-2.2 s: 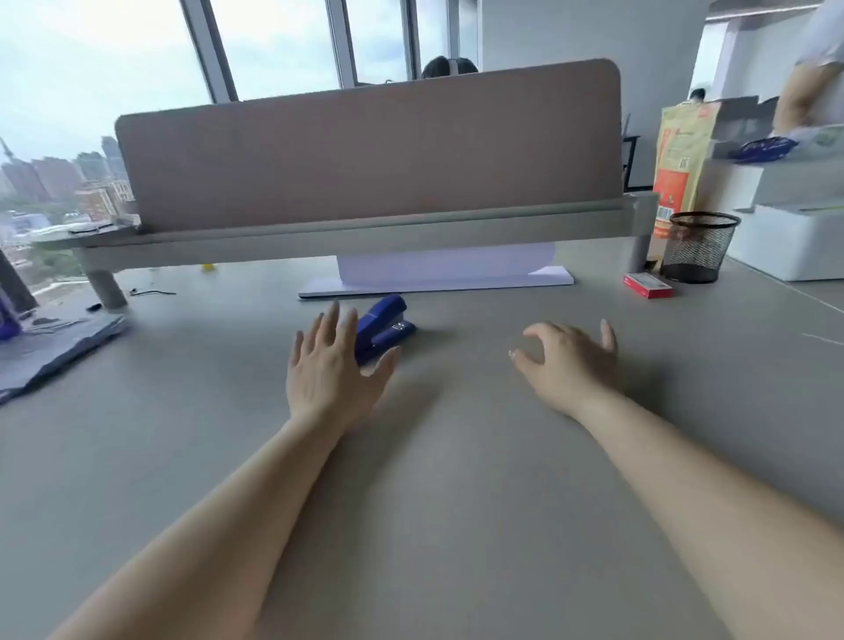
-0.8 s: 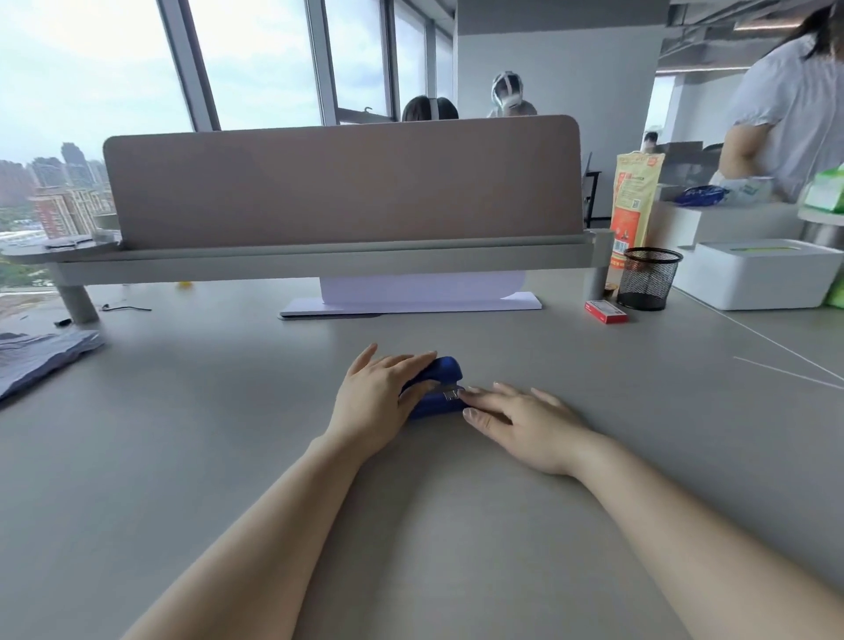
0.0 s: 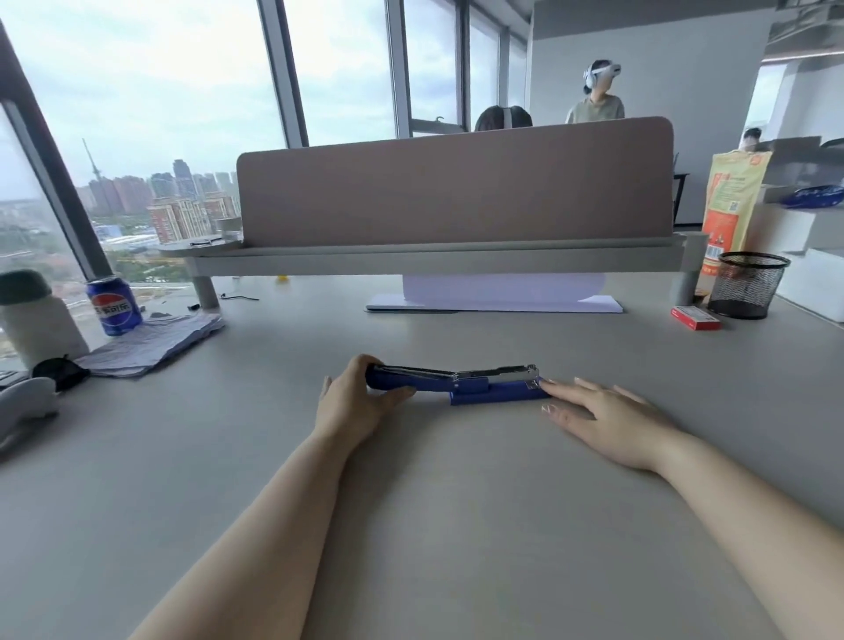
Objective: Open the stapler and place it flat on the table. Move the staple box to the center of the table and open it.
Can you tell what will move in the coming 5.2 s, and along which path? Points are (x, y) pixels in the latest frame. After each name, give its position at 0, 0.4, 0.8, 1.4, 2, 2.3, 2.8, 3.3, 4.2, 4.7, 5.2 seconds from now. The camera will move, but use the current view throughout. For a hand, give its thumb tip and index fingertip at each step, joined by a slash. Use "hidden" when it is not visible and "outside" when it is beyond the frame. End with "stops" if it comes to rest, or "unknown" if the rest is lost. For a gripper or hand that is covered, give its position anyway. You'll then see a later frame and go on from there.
red and white staple box: (695, 318) (695, 318) (695, 318) (695, 318) (705, 332) (744, 387) (752, 399) (740, 408) (726, 417) (719, 411) (710, 405)
left hand: (412, 385)/(386, 369) (414, 381)/(379, 344) (593, 395)/(577, 349) (687, 390)/(656, 362) (687, 391)/(654, 364) (689, 394)/(660, 351) (732, 424)/(705, 364) (730, 423)/(720, 353) (740, 431)/(708, 363) (722, 425)/(711, 382) (707, 422)/(703, 381)
right hand: (548, 406)/(537, 377) (550, 402)/(546, 367) (665, 392)/(666, 363) (697, 338)/(720, 313) (688, 340)/(698, 323) (735, 401)/(737, 373) (769, 418)/(766, 394) (762, 426)/(767, 385) (759, 441)/(762, 401) (782, 440)/(769, 402) (771, 425)/(765, 385)

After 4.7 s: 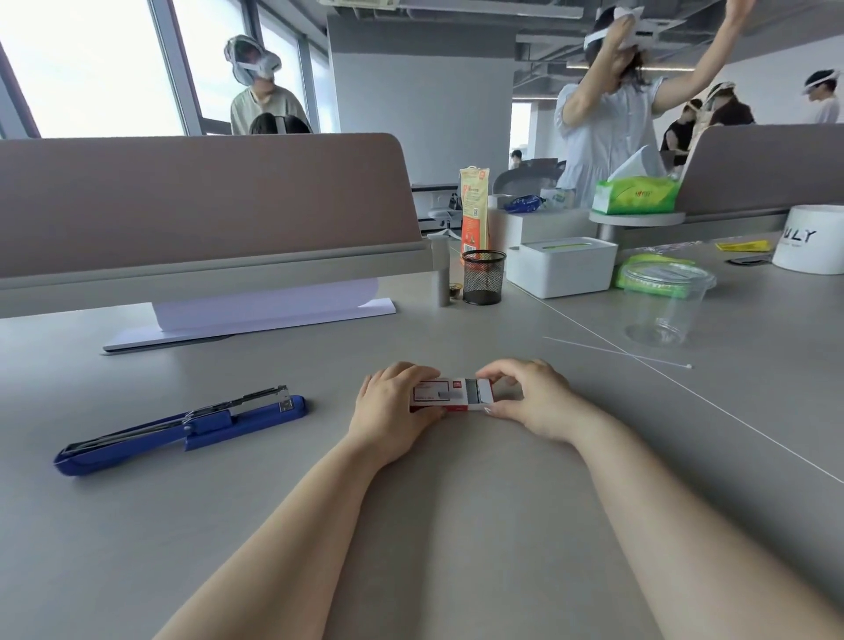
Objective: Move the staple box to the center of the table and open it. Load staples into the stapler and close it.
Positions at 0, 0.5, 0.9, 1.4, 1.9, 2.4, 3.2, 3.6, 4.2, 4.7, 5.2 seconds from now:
red and white staple box: (444, 393) (437, 390) (437, 391) (438, 390) (438, 390) (439, 389) (431, 386) stops
small silver strip of staples: hidden hidden hidden hidden hidden hidden (478, 387) (476, 408) (476, 408) (479, 409) (321, 386)
left hand: (444, 405)/(437, 369) (435, 406)/(430, 370) (438, 406)/(432, 373) (437, 406)/(432, 370) (437, 407)/(433, 371) (438, 406)/(433, 370) (429, 393)/(415, 365) (427, 386)/(410, 364) (419, 397)/(405, 379) (406, 379)/(389, 365) (207, 417)/(196, 388)
right hand: (485, 407)/(475, 377) (475, 397)/(470, 364) (474, 381)/(467, 370) (473, 384)/(468, 374) (473, 382)/(466, 375) (472, 380)/(464, 373) (485, 377)/(493, 391) (490, 379)/(478, 378) (464, 383)/(449, 387) (471, 410)/(470, 408) (323, 389)/(319, 390)

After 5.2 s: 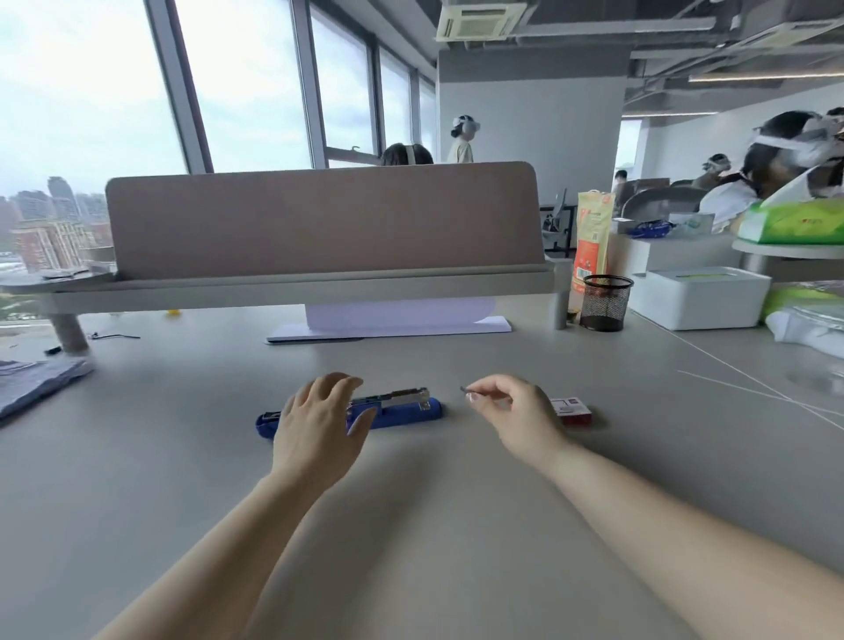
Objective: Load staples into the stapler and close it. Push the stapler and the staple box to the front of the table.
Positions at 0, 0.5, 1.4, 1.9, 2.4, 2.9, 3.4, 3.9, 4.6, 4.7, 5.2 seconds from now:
blue stapler: (356, 413) (357, 412) (359, 411) (359, 411) (348, 413) (355, 410) (395, 398) (402, 402) (402, 402) (402, 402) (417, 384)
red and white staple box: (570, 410) (570, 410) (570, 410) (570, 410) (570, 410) (570, 410) (570, 410) (570, 410) (570, 410) (544, 412) (532, 390)
small silver strip of staples: (467, 391) (403, 379) (403, 394) (408, 394) hidden hidden hidden hidden hidden hidden hidden
left hand: (369, 404)/(359, 379) (365, 399)/(367, 388) (364, 403)/(367, 390) (362, 401)/(366, 389) (338, 412)/(282, 373) (316, 393)/(251, 362) (389, 403)/(372, 361) (402, 418)/(400, 376) (403, 421)/(381, 373) (407, 418)/(382, 371) (430, 403)/(405, 361)
right hand: (467, 394)/(462, 394) (409, 382)/(409, 379) (407, 395)/(405, 390) (413, 397)/(411, 388) (417, 401)/(430, 378) (411, 433)/(430, 396) (441, 408)/(452, 385) (433, 403)/(421, 372) (496, 417)/(491, 387) (548, 416)/(532, 392) (556, 412)/(532, 392)

